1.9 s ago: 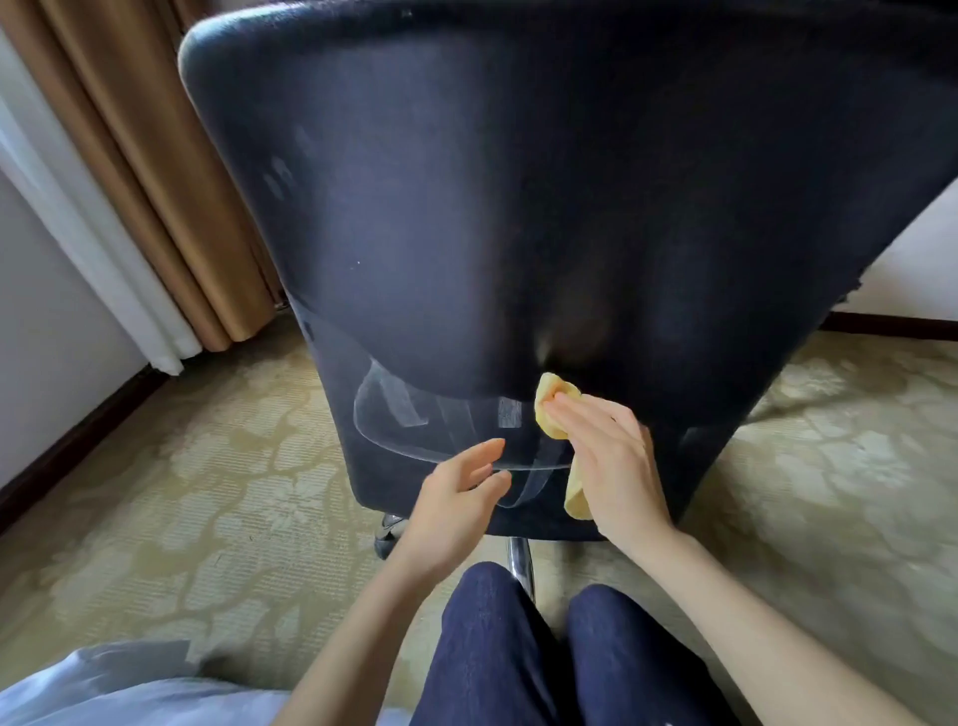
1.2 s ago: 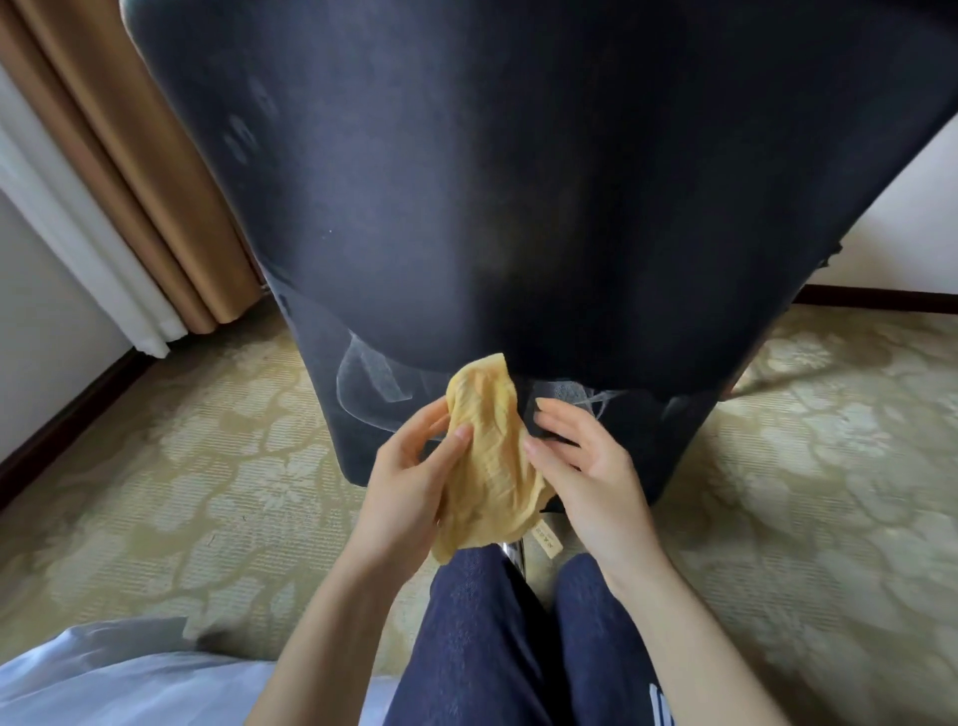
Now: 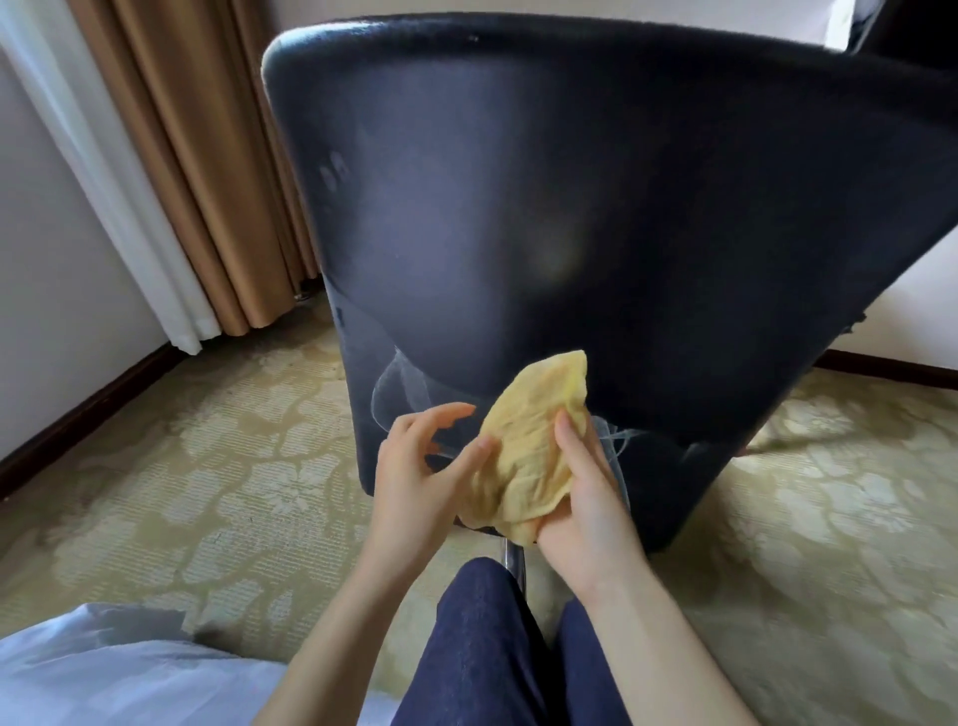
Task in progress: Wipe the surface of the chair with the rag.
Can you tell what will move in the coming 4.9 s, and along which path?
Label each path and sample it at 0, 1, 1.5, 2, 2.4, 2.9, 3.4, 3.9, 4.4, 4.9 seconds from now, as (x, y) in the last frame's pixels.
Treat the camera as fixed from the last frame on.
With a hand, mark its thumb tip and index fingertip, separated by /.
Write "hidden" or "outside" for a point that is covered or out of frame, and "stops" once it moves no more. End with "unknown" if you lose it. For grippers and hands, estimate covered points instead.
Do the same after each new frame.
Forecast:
yellow rag: (527, 445) (370, 274) (460, 351) (516, 257) (399, 300) (427, 382) (543, 338) (488, 270) (539, 407) (640, 349)
left hand: (489, 434)/(480, 407) (304, 399)/(308, 370) (326, 331)/(355, 234) (322, 307)/(357, 218) (292, 293)/(353, 216) (313, 310)/(351, 221) (339, 323)/(353, 224) (348, 357)/(364, 261) (449, 396)/(451, 302) (464, 389)/(454, 298)
right hand: (553, 408)/(534, 384) (332, 295)/(332, 296) (467, 385)/(443, 376) (478, 267)/(457, 274) (373, 337)/(353, 325) (425, 422)/(405, 408) (517, 356)/(499, 361) (446, 271)/(430, 279) (514, 418)/(501, 417) (603, 362)/(586, 365)

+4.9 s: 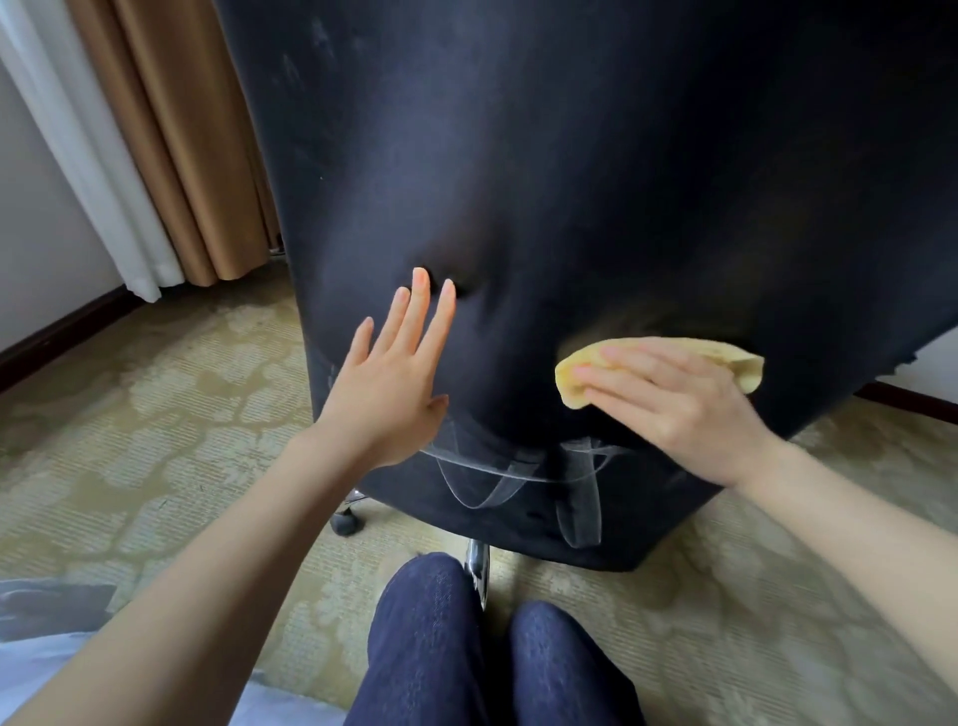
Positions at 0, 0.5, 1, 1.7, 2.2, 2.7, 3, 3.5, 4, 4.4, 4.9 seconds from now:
yellow rag: (659, 364) (554, 319) (604, 474) (658, 357) (571, 467) (707, 474) (758, 357) (666, 472) (708, 490) (775, 385) (630, 446)
left hand: (446, 388)/(444, 278) (417, 376)/(422, 267) (443, 411)/(448, 303) (447, 433)/(499, 346) (421, 417)/(478, 345) (436, 436)/(480, 340) (445, 455)/(490, 357) (460, 448)/(492, 352) (477, 448)/(494, 350) (511, 470)/(526, 368) (492, 456)/(542, 367)
right hand: (614, 375)/(591, 375) (508, 319)/(490, 320) (573, 494)/(550, 479) (608, 361)/(584, 358) (539, 485)/(521, 467) (680, 488)/(661, 488) (703, 365)/(675, 357) (636, 480)/(609, 474) (682, 505)/(662, 508) (747, 390)/(717, 379) (594, 455)/(570, 447)

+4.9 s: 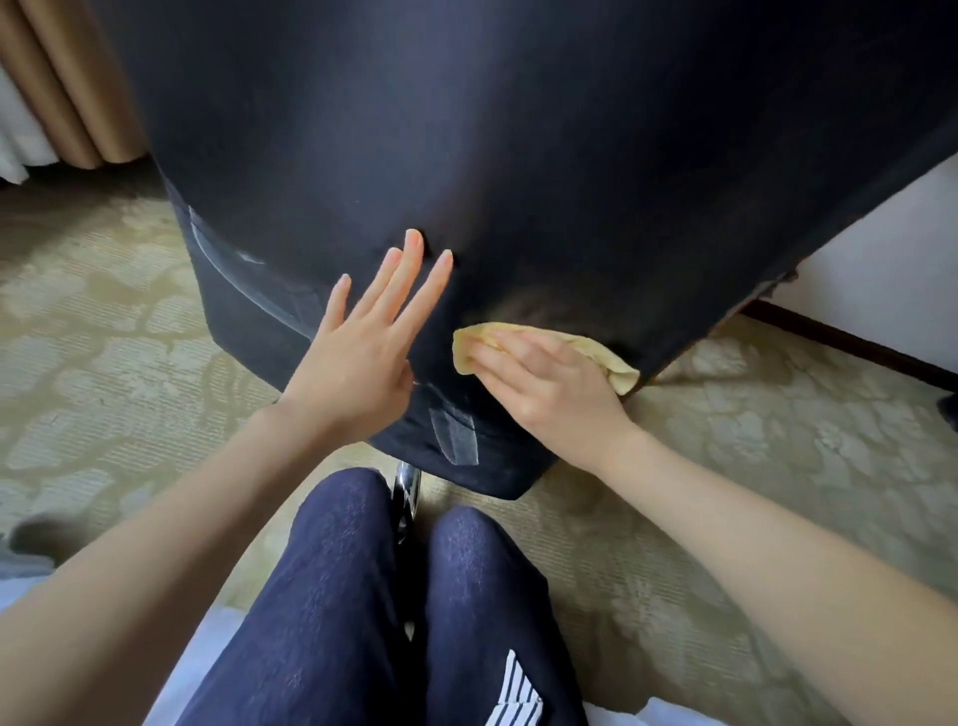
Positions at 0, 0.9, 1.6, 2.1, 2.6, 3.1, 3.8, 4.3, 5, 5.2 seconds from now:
yellow rag: (543, 350) (332, 232) (382, 340) (431, 277) (240, 161) (292, 279) (381, 307) (245, 190) (313, 325) (329, 307)
left hand: (393, 361)/(444, 255) (168, 269)/(206, 150) (348, 378)/(271, 333) (344, 403)/(284, 339) (344, 404)/(288, 335) (253, 376)/(247, 319) (155, 213)/(168, 129) (82, 238)/(151, 154) (120, 279)/(138, 160) (98, 277)/(137, 166)
right hand: (504, 360)/(481, 352) (266, 233)/(263, 221) (366, 376)/(336, 351) (396, 297)/(374, 284) (193, 162)/(216, 170) (261, 317)/(255, 306) (350, 331)/(347, 334) (196, 199)/(188, 183) (302, 358)/(304, 351) (293, 334)/(310, 339)

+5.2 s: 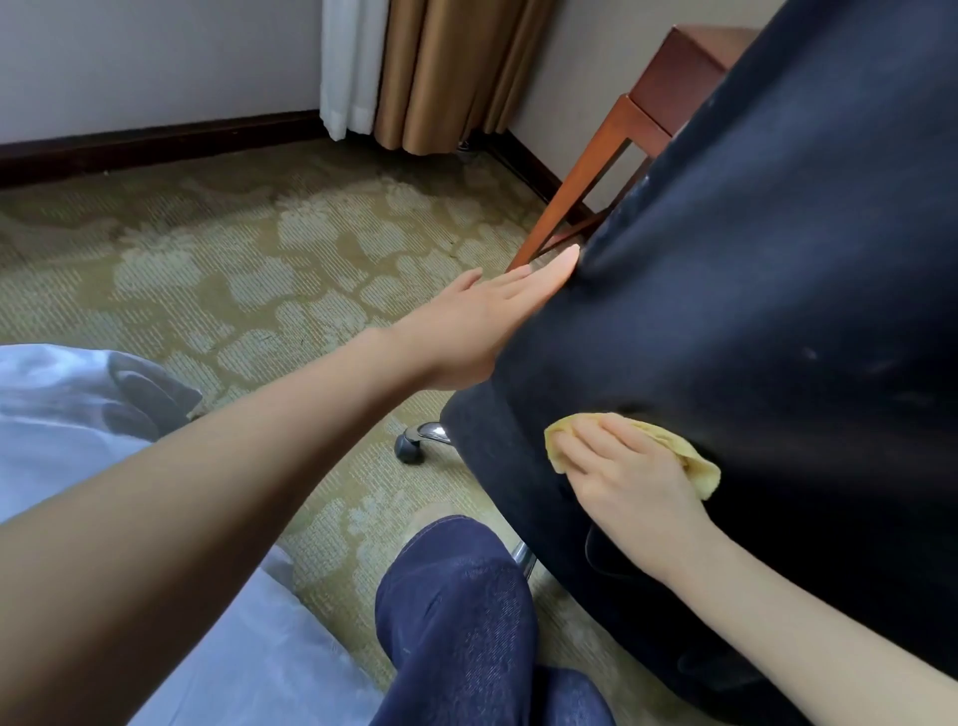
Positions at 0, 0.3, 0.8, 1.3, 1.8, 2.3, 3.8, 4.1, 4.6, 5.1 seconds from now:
yellow rag: (633, 446) (653, 381) (536, 392) (603, 498) (759, 465) (621, 469) (605, 524) (672, 608) (838, 617) (657, 523)
left hand: (469, 328)/(564, 247) (463, 320)/(565, 242) (451, 321)/(566, 241) (485, 365)/(566, 254) (528, 419)/(639, 351) (523, 408)/(627, 332) (529, 500)/(612, 414) (562, 516)/(628, 422) (555, 493)/(622, 403) (583, 476)/(645, 376)
right hand: (587, 457)/(583, 456) (597, 375)/(579, 347) (478, 403)/(476, 380) (585, 534)/(572, 507) (694, 449)/(667, 424) (575, 498)/(550, 439) (575, 559)/(549, 507) (670, 655)/(635, 613) (795, 624)/(749, 580) (617, 553)/(606, 516)

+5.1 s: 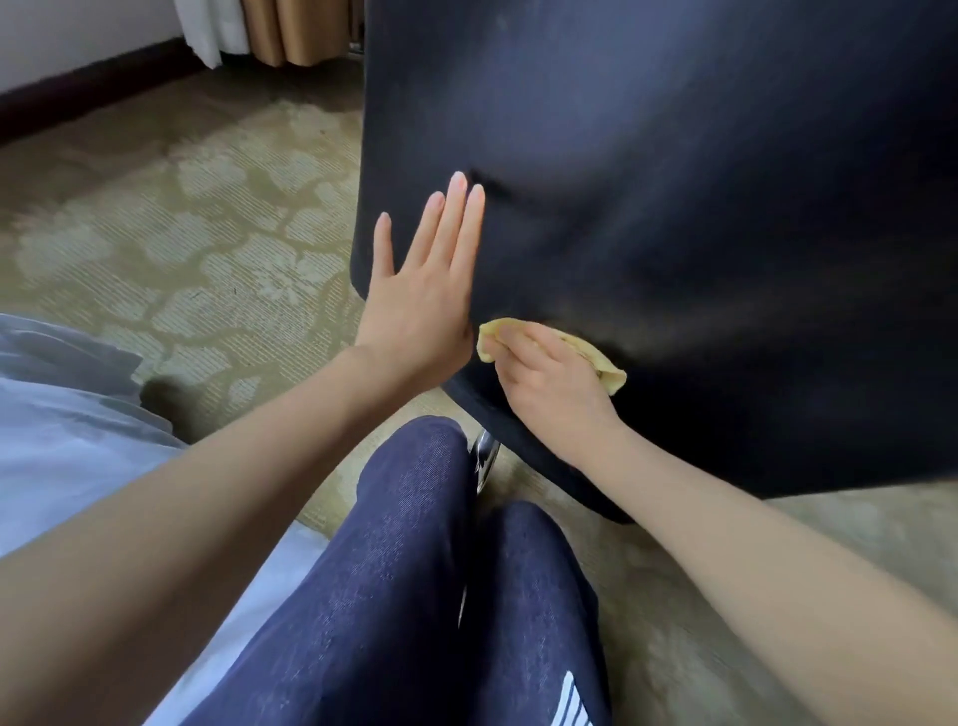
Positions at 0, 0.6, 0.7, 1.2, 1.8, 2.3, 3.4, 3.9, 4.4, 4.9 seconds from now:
yellow rag: (552, 349) (688, 468) (705, 453) (644, 320) (545, 421) (701, 466) (574, 464) (674, 428) (533, 409) (591, 497)
left hand: (442, 302)/(467, 182) (499, 393)/(535, 292) (494, 392)/(532, 292) (471, 356)/(516, 267) (458, 347)/(508, 247) (474, 366)/(526, 265) (445, 363)/(517, 274) (461, 414)/(531, 343) (455, 396)/(523, 356) (451, 399)/(515, 345)
right hand: (519, 383)/(508, 355) (661, 493)/(643, 473) (673, 466)/(650, 456) (588, 322)/(571, 291) (522, 455)/(509, 434) (682, 495)/(654, 463) (566, 499)/(545, 483) (637, 432)/(623, 404) (510, 435)/(488, 405) (578, 536)/(554, 513)

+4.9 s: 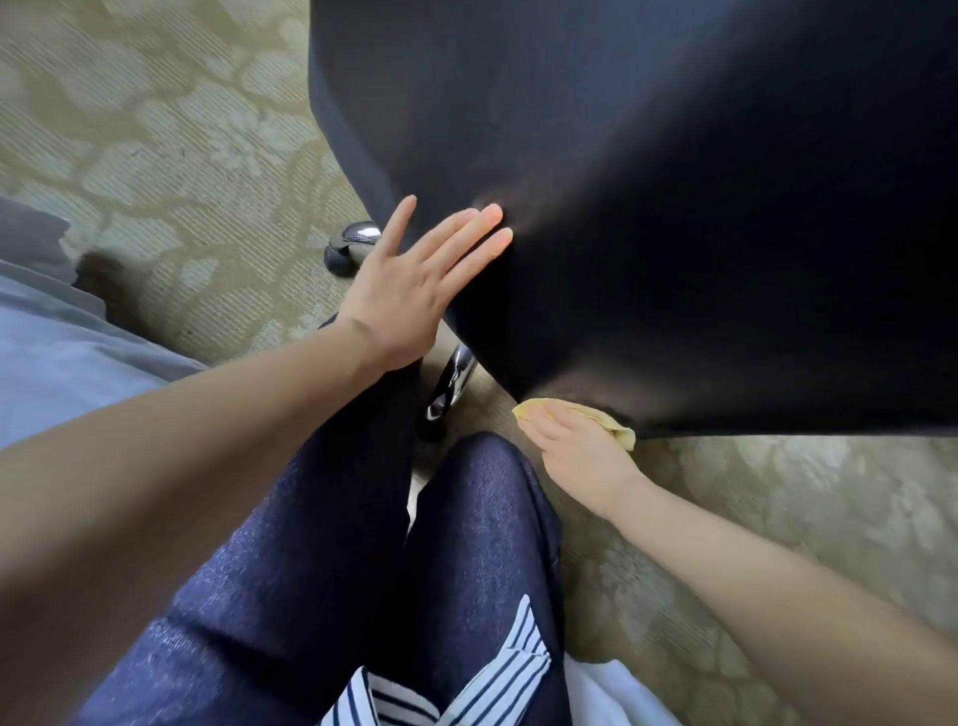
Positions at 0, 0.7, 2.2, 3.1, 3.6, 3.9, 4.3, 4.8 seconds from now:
yellow rag: (575, 419) (674, 387) outside outside hidden hidden (485, 141) (390, 146)
left hand: (423, 298)/(504, 232) (433, 308)/(508, 233) (355, 211)/(426, 2) unknown
right hand: (555, 458)/(532, 432) (641, 394)/(615, 365) outside outside unknown

